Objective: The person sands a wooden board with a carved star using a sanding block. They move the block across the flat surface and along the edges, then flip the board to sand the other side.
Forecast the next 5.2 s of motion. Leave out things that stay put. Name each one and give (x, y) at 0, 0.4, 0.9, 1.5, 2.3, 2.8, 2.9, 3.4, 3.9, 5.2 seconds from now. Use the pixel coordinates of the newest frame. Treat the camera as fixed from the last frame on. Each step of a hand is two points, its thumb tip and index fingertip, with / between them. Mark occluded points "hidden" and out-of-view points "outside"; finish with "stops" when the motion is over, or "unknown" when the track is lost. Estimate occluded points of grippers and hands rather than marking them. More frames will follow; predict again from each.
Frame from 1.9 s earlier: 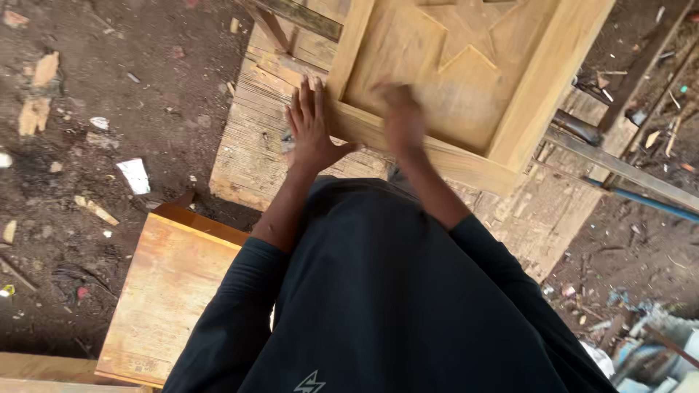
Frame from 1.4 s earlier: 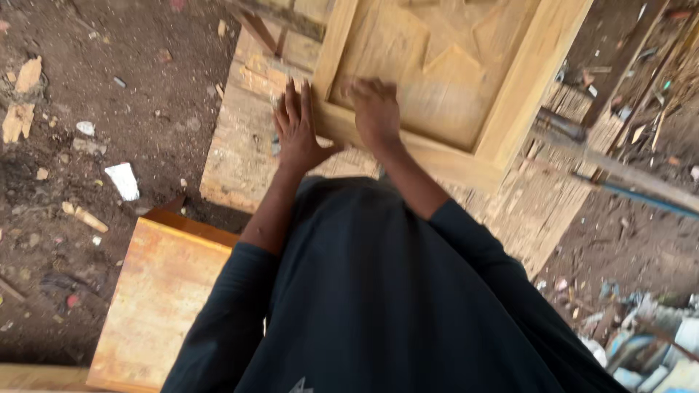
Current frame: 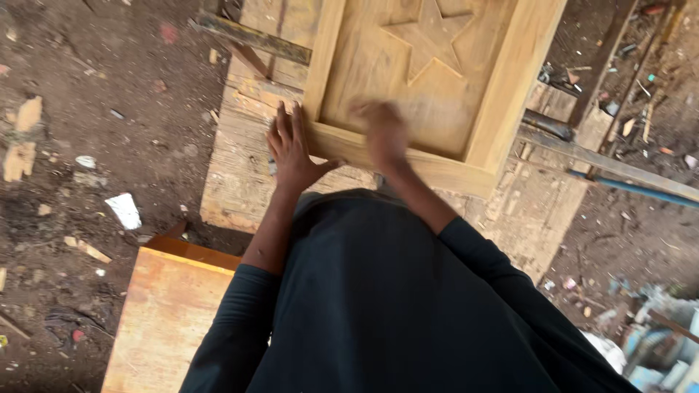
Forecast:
small wooden sanding block with reddish sandpaper: (367, 108) (387, 104) (348, 113) (344, 91) (371, 51) (370, 42) (369, 83) (367, 71) (364, 56) (374, 88)
left hand: (342, 163)/(291, 104) (342, 166)/(292, 107) (339, 164)/(291, 106) (329, 160)/(291, 105) (328, 158)/(289, 112) (336, 163)/(294, 114) stops
right hand: (389, 116)/(374, 111) (383, 120)/(370, 121) (367, 122)/(353, 114) (351, 93)/(334, 84) (371, 75)/(370, 56) (373, 69)/(369, 53) (374, 99)/(367, 77) (375, 80)/(370, 69) (373, 70)/(368, 48) (373, 99)/(373, 85)

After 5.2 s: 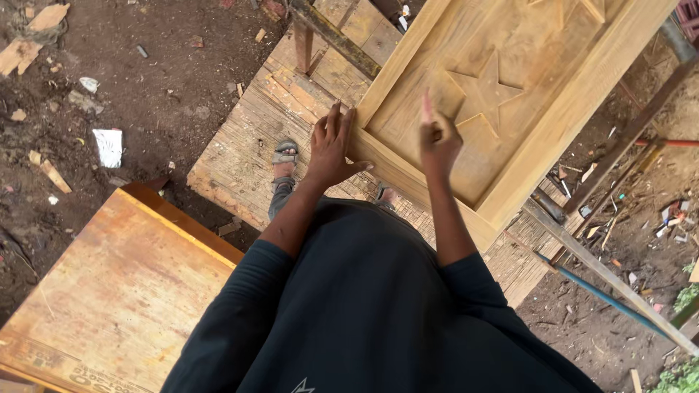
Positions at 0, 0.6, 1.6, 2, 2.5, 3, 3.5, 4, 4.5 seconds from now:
small wooden sanding block with reddish sandpaper: (429, 115) (456, 125) (422, 119) (408, 132) (410, 129) (402, 130) (406, 136) (395, 134) (403, 131)
right hand: (425, 123)/(429, 112) (453, 132)/(461, 128) (409, 133)/(417, 104) (399, 145)/(405, 113) (403, 138)/(407, 111) (393, 140)/(400, 110) (399, 147)/(403, 118) (389, 148)/(391, 116) (402, 131)/(405, 103)

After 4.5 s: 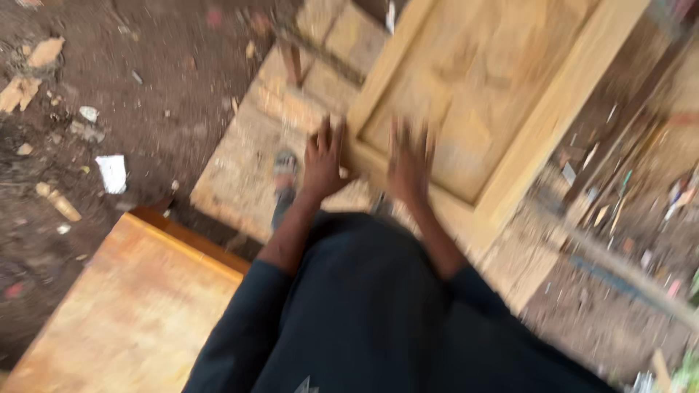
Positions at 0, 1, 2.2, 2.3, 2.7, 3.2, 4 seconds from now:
small wooden sanding block with reddish sandpaper: (401, 134) (403, 126) (409, 123) (415, 104) (399, 135) (394, 140) (418, 86)
right hand: (400, 134)/(401, 107) (397, 145)/(398, 111) (403, 154)/(405, 121) (406, 125)/(409, 90) (394, 156)/(390, 127) (390, 156)/(388, 123) (407, 103)/(410, 75)

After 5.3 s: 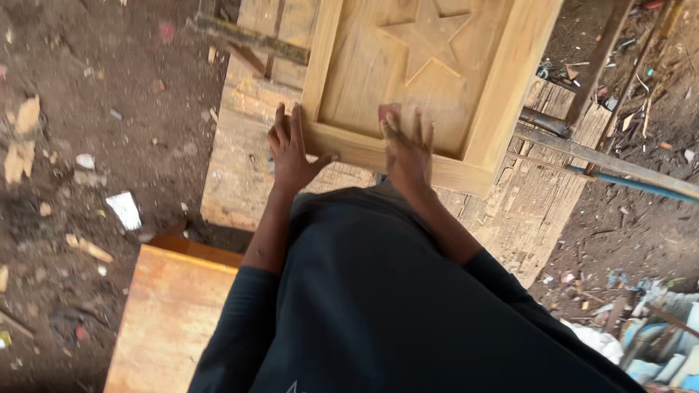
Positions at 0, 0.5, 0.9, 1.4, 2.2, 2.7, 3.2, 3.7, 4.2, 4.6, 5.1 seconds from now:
small wooden sanding block with reddish sandpaper: (391, 121) (397, 106) (392, 63) (391, 61) (355, 112) (367, 110) (363, 118) (366, 116) (365, 118) (355, 51) (349, 42)
right hand: (385, 133)/(381, 101) (393, 124)/(390, 96) (388, 95)/(385, 60) (380, 84)/(379, 48) (356, 125)/(346, 108) (369, 133)/(362, 102) (364, 143)/(355, 113) (373, 135)/(361, 103) (364, 136)/(355, 105) (357, 93)/(352, 49) (347, 79)/(342, 42)

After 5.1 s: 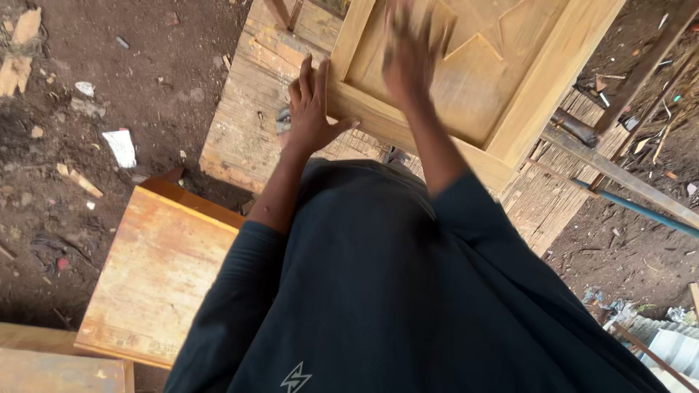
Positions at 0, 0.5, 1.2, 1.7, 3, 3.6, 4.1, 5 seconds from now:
small wooden sanding block with reddish sandpaper: (399, 16) (403, 6) (397, 94) (394, 92) outside (395, 11) (436, 100) (474, 107)
left hand: (357, 127)/(323, 65) (355, 125)/(319, 63) (352, 131)/(319, 67) (355, 134)/(323, 70) (352, 134)/(322, 66) (354, 139)/(326, 70) (355, 139)/(327, 67) (434, 102)/(422, 29)
right hand: (389, 56)/(390, 15) (387, 51)/(397, 11) (395, 120)/(393, 80) (393, 119)/(389, 86) (390, 42)/outside (383, 39)/(388, 4) (461, 112)/(447, 99) (486, 126)/(476, 116)

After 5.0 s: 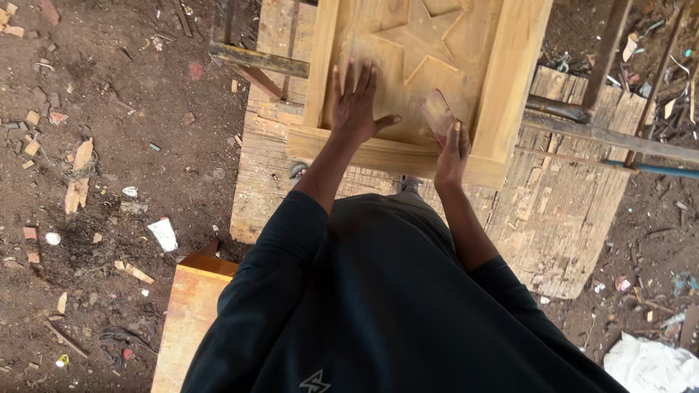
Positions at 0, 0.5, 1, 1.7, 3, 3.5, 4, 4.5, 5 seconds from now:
small wooden sanding block with reddish sandpaper: (440, 117) (435, 117) (434, 123) (408, 153) (394, 146) (412, 155) (380, 142) (370, 137) (349, 138)
left hand: (400, 123)/(371, 68) (397, 108)/(360, 65) (395, 175)/(375, 132) (339, 177)/(308, 130) (338, 180)/(319, 130) (342, 180)/(323, 132) (342, 179)/(325, 128) (334, 185)/(317, 129) (334, 186)/(319, 127)
right hand: (455, 130)/(446, 124) (453, 125)/(445, 119) (452, 131)/(435, 123) (407, 167)/(406, 151) (387, 157)/(383, 148) (403, 163)/(400, 147) (373, 158)/(372, 142) (359, 157)/(356, 143) (348, 149)/(344, 134)

